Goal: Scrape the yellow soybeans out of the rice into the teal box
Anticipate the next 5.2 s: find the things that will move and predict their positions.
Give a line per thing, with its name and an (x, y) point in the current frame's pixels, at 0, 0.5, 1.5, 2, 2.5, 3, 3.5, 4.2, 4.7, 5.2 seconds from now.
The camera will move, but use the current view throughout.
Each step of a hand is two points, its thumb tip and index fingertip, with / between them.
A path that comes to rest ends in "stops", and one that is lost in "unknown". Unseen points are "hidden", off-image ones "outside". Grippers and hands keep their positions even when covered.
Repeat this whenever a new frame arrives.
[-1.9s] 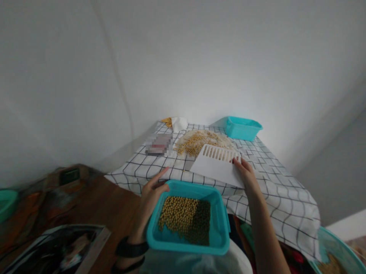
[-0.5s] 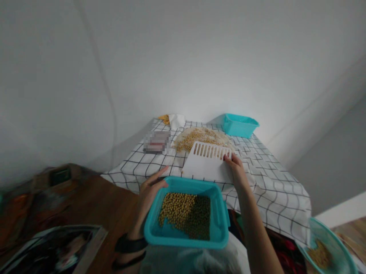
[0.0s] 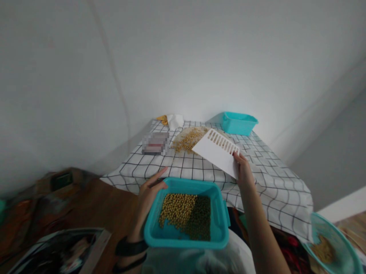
white slotted scraper: (218, 152) (226, 149) (209, 140) (209, 145) (211, 153) (210, 158) (210, 160) (214, 152) (202, 152) (204, 155)
right hand: (233, 153)/(229, 150) (243, 151)/(240, 149) (220, 142)/(217, 141) (222, 147)/(218, 144) (229, 155)/(225, 153) (227, 159)/(222, 159) (227, 162)/(224, 161) (233, 156)/(231, 152) (218, 153)/(214, 152) (221, 156)/(217, 157)

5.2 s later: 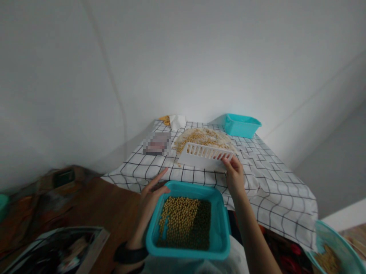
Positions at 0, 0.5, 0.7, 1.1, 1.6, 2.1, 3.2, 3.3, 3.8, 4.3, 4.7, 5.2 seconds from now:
white slotted scraper: (206, 157) (205, 157) (206, 158) (205, 158) (206, 158) (205, 158) (199, 150) (198, 152) (202, 151) (200, 155) (197, 156) (196, 158)
right hand: (223, 158)/(219, 160) (223, 159)/(219, 160) (223, 159)/(219, 160) (223, 160)/(219, 159) (223, 160)/(220, 159) (224, 160)/(220, 160) (216, 151)/(212, 152) (215, 151)/(212, 153) (219, 150)/(215, 150) (217, 153)/(213, 153) (214, 154)/(210, 155) (214, 156)/(209, 155)

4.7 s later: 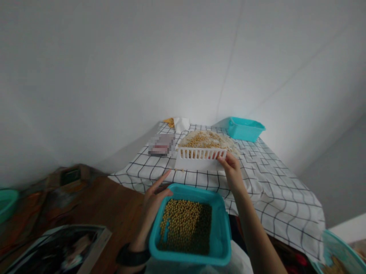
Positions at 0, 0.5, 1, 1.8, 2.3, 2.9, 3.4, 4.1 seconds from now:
teal box with soybeans: (190, 224) (189, 222) (188, 221) (186, 222) (191, 223) (192, 223) (193, 224) (198, 226)
white slotted scraper: (201, 159) (200, 161) (198, 161) (198, 168) (232, 149) (220, 156) (218, 158) (234, 159)
right hand: (218, 157)/(214, 158) (218, 159)/(213, 158) (216, 159)/(212, 160) (218, 163)/(214, 163) (248, 156)/(246, 153) (237, 158)/(232, 159) (236, 160)/(231, 160) (254, 167)/(251, 165)

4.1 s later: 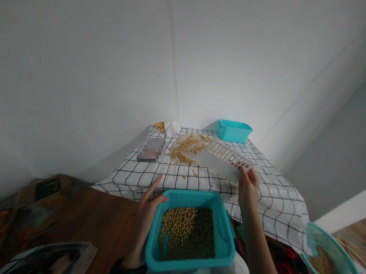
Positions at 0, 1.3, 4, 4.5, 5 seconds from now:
teal box with soybeans: (189, 230) (177, 221) (193, 208) (195, 220) (194, 217)
white slotted scraper: (223, 161) (211, 172) (240, 190) (233, 179) (228, 172)
left hand: (167, 195)/(160, 177) (156, 196)/(155, 188) (178, 183)/(170, 179) (177, 183)/(174, 185) (178, 182)/(178, 182)
right hand: (242, 167)/(239, 165) (229, 177)/(224, 176) (242, 186)/(235, 183) (241, 181)/(234, 180) (237, 174)/(231, 181)

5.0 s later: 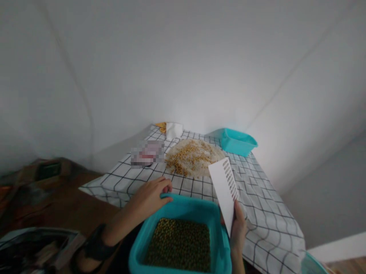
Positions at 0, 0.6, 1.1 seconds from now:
teal box with soybeans: (181, 240) (184, 218) (185, 210)
white slotted scraper: (225, 192) (233, 169) (205, 151)
right hand: (234, 197)/(226, 202) (247, 171)/(245, 170) (220, 149)/(218, 147)

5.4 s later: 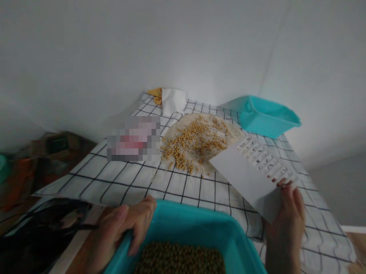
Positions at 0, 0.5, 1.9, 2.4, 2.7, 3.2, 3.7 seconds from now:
left hand: (127, 206)/(129, 257) (127, 206)/(128, 256) (125, 214)/(126, 262) (130, 210)/(129, 256) unknown

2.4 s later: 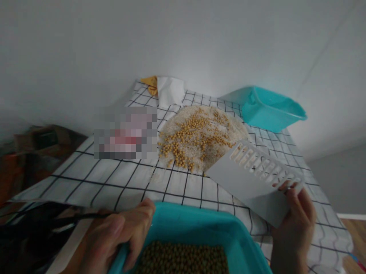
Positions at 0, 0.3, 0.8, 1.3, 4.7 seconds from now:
teal box with soybeans: (188, 247) (188, 249) (189, 252) (189, 254) (187, 256)
white slotted scraper: (256, 180) (260, 179) (258, 182) (254, 182) (248, 181)
right hand: (289, 189)/(285, 192) (293, 190)/(289, 194) (290, 193)/(286, 194) (287, 189)/(282, 193) (266, 196)/(269, 186)

